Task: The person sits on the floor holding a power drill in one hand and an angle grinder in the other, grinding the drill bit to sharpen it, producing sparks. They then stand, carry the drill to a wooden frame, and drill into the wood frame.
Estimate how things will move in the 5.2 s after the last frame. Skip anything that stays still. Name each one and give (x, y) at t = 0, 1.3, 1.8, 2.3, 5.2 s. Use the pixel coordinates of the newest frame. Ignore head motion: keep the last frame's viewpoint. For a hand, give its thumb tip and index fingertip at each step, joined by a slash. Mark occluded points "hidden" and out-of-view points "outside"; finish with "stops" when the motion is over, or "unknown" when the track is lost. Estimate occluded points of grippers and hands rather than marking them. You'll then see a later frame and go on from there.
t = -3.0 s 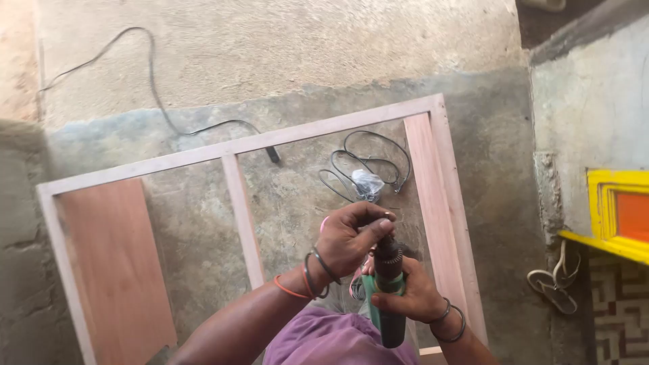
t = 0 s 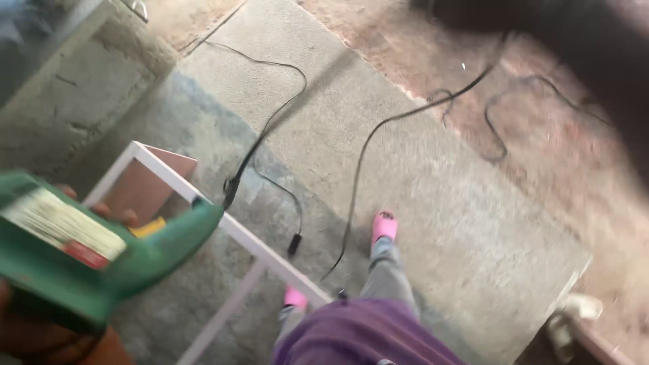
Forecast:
green power drill: (86, 259) (333, 196) (338, 197) (336, 191) (490, 134)
left hand: (33, 242)/(56, 201) (353, 214)/(335, 196) (352, 213)/(334, 200) (355, 189)/(340, 188) (458, 177)/(440, 145)

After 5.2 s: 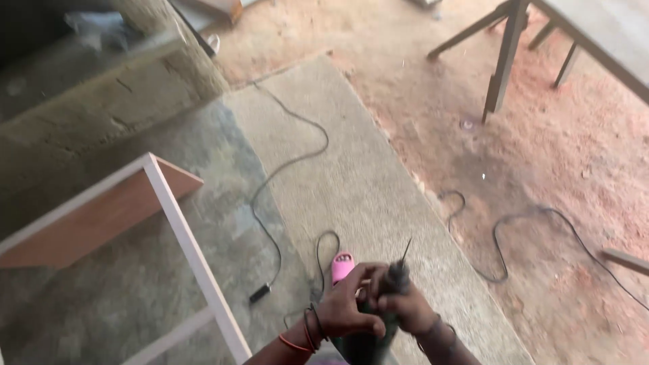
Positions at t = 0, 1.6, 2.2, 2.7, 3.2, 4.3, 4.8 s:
green power drill: (375, 319) (309, 278) hidden hidden (314, 289) stops
left hand: (378, 323)/(384, 274) (328, 278)/(312, 277) (419, 298)/(409, 294) (515, 252)/(497, 246) (623, 328)/(612, 327) outside outside
right hand: (382, 305)/(372, 285) outside outside/(530, 357) outside outside unknown

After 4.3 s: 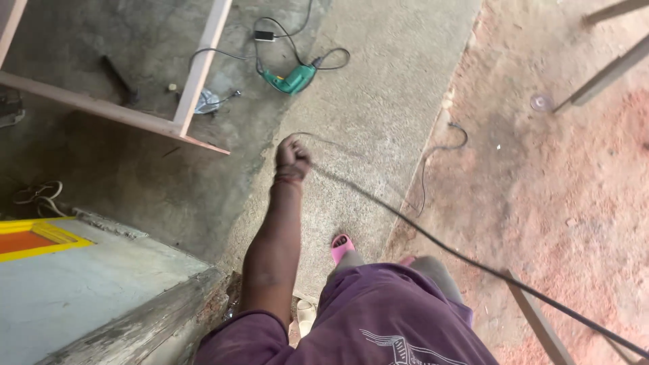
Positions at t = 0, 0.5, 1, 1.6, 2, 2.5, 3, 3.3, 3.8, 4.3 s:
teal angle grinder with sanding disc: hidden hidden outside outside (407, 1) (377, 37) (374, 41) (368, 28) stops
white and black power strip: (265, 36) (265, 36) (265, 36) (265, 36) (265, 36) (265, 36) (279, 44) (298, 58) (287, 27) (310, 19)
left hand: (294, 133)/(294, 144) (199, 195)/(201, 195) outside (344, 44)/(360, 45) (399, 66)/(405, 74) (270, 51)/(268, 43) (278, 35)/(282, 45) (294, 51)/(303, 58) (280, 22)/(287, 25) (306, 17)/(309, 15)

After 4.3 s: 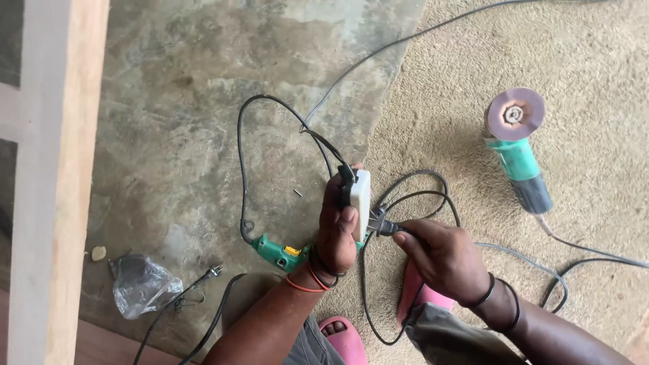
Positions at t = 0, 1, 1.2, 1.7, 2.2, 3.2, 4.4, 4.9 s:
green power drill: (289, 258) (289, 258) (289, 258) (289, 258) (289, 258) (289, 258) (289, 258) (334, 252)
teal angle grinder with sanding disc: (518, 154) (518, 154) (518, 154) (515, 147) (521, 151) (529, 176) (565, 181) (528, 205)
white and black power strip: (358, 205) (367, 207) (340, 171) (330, 149) stops
left hand: (347, 207)/(351, 166) (369, 219)/(365, 177) (338, 168)/(329, 155) (371, 199)/(358, 181) (464, 261)/(465, 220) (462, 240)/(438, 221) (426, 257)/(409, 229) (362, 254)/(347, 220)
right hand: (397, 239)/(400, 228) (388, 240)/(392, 231) (425, 172)/(436, 153) (499, 185)/(529, 168) (510, 167)/(506, 150) (515, 174)/(496, 171) (543, 190)/(531, 185) (510, 224)/(505, 209)

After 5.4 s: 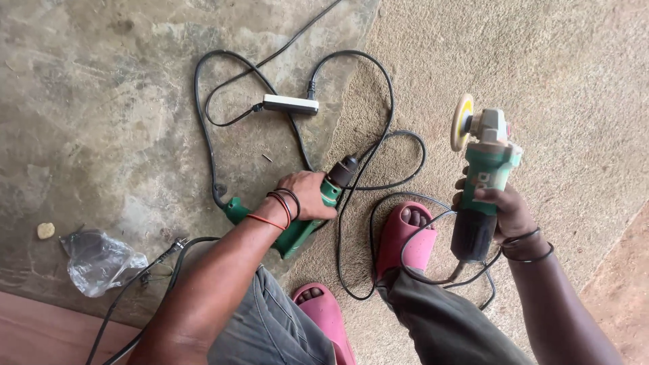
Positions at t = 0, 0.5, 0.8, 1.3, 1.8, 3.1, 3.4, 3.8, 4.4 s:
teal angle grinder with sanding disc: (485, 177) (464, 183) (449, 183) (442, 185) (453, 181) (444, 185) (443, 186) (459, 180) (446, 185)
left hand: (331, 214)/(323, 193) (339, 213)/(334, 179) stops
right hand: (479, 194)/(466, 170) (446, 207)/(452, 181) (431, 209)/(441, 179) (420, 210)/(431, 180) (436, 207)/(444, 178) (427, 209)/(434, 186) (426, 209)/(433, 187) (442, 204)/(447, 179) (428, 210)/(438, 182)

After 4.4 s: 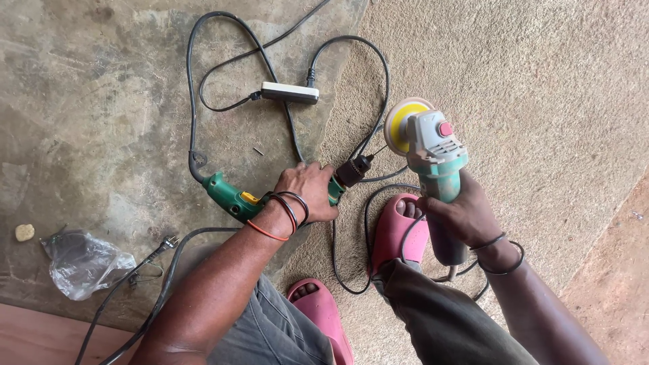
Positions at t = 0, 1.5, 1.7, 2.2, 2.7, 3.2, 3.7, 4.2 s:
green power drill: (290, 203) (291, 202) (291, 202) (290, 202) (290, 201) (299, 224) (300, 231) (307, 211)
teal angle grinder with sanding disc: (439, 175) (452, 168) (442, 172) (436, 175) (445, 173) (491, 163) (488, 162) (486, 164)
left hand: (331, 210)/(324, 177) (332, 210)/(324, 176) (332, 211)/(325, 177) (332, 211)/(324, 176) (333, 210)/(326, 176) (331, 226)/(335, 185) (307, 206)/(342, 190) (320, 174)/(352, 171)
right hand: (422, 202)/(431, 173) (432, 195)/(442, 170) (422, 200)/(434, 171) (420, 201)/(429, 172) (429, 198)/(434, 175) (470, 179)/(475, 161) (467, 180)/(470, 162) (465, 180)/(475, 161)

